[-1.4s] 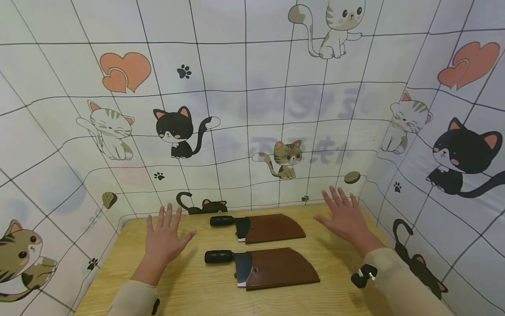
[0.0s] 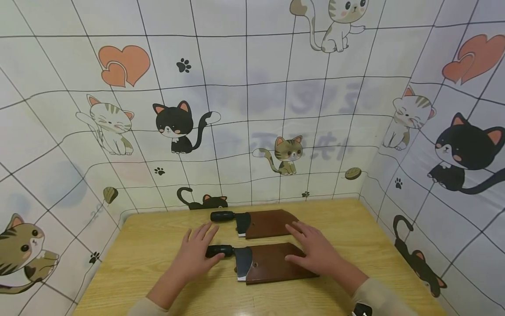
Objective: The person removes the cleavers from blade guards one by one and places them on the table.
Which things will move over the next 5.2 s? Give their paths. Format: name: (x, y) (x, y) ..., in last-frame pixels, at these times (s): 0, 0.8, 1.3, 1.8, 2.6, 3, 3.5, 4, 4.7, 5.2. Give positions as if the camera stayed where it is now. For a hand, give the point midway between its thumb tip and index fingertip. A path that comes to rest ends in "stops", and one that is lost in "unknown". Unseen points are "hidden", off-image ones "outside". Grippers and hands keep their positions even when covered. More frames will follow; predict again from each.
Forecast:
black-handled cleaver: (244, 260) (244, 260) (244, 260) (244, 260) (244, 258) (245, 254) (244, 252) stops
brown leather blade guard: (279, 263) (279, 263) (278, 264) (278, 265) (278, 262) (280, 257) (281, 255) stops
left hand: (224, 240) (234, 250) (234, 252) (234, 252) (235, 251) (234, 247) (232, 245) stops
right hand: (289, 241) (269, 261) (263, 265) (261, 264) (261, 262) (263, 257) stops

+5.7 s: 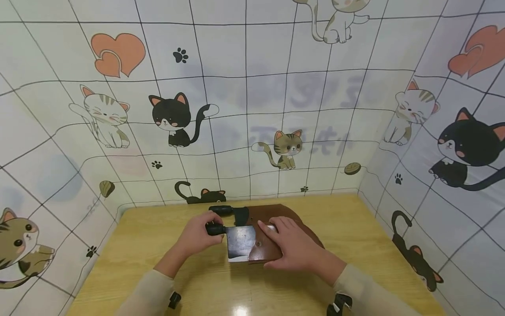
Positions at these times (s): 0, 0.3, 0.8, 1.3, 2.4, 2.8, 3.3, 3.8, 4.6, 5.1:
black-handled cleaver: (239, 241) (238, 242) (237, 243) (237, 244) (233, 244) (232, 245) (230, 245) (228, 245) (226, 245) (223, 246)
brown leather blade guard: (283, 242) (284, 244) (285, 244) (286, 245) (290, 245) (291, 244) (293, 244) (294, 243) (297, 243) (299, 244)
left hand: (225, 234) (224, 234) (223, 235) (221, 236) (218, 236) (218, 237) (216, 236) (215, 236) (212, 236) (210, 236)
right hand: (265, 246) (265, 246) (267, 247) (268, 248) (271, 247) (273, 247) (274, 248) (276, 247) (279, 247) (281, 247)

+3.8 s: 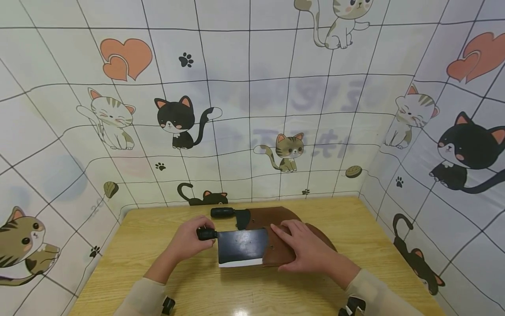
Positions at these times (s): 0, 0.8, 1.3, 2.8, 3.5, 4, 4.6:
black-handled cleaver: (230, 246) (228, 246) (225, 247) (213, 250) (209, 256) (210, 259) (211, 261)
brown leather blade guard: (296, 245) (298, 244) (300, 244) (312, 246) (315, 250) (314, 253) (313, 255)
left hand: (217, 237) (214, 237) (212, 237) (200, 242) (197, 247) (197, 249) (197, 252)
right hand: (278, 249) (281, 248) (282, 249) (292, 250) (296, 252) (295, 257) (293, 258)

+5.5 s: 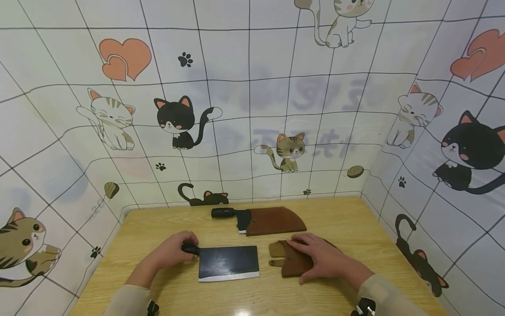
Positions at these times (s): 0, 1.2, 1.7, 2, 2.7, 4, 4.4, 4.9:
left hand: (200, 253) (227, 216) (237, 212) stops
right hand: (296, 260) (272, 224) (263, 220) (260, 220) (257, 223) (260, 219) stops

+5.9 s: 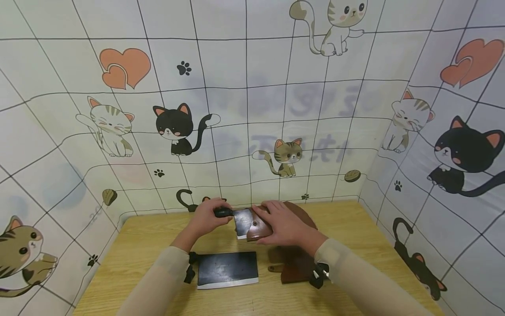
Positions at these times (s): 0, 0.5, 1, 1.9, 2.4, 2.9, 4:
black-handled cleaver: (244, 221) (237, 220) (236, 220) (237, 220) (233, 221) (231, 220) (229, 221)
brown leather blade guard: (279, 220) (286, 218) (287, 218) (287, 218) (290, 218) stops
left hand: (235, 215) (226, 213) (226, 213) (227, 211) (224, 212) (221, 212) (218, 213)
right hand: (258, 225) (265, 221) (266, 221) (267, 222) (269, 221) stops

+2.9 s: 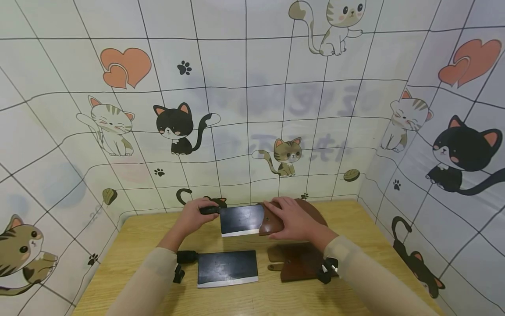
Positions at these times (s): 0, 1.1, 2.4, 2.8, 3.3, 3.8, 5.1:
black-handled cleaver: (231, 219) (229, 220) (224, 221) (221, 220) (217, 220) (214, 222) (213, 227)
brown leather blade guard: (290, 217) (293, 217) (298, 216) (301, 214) (302, 215) (304, 214) (301, 218)
left hand: (221, 211) (218, 212) (214, 213) (210, 213) (206, 214) (204, 214) (203, 218)
right hand: (269, 220) (272, 220) (277, 219) (280, 217) (283, 217) stops

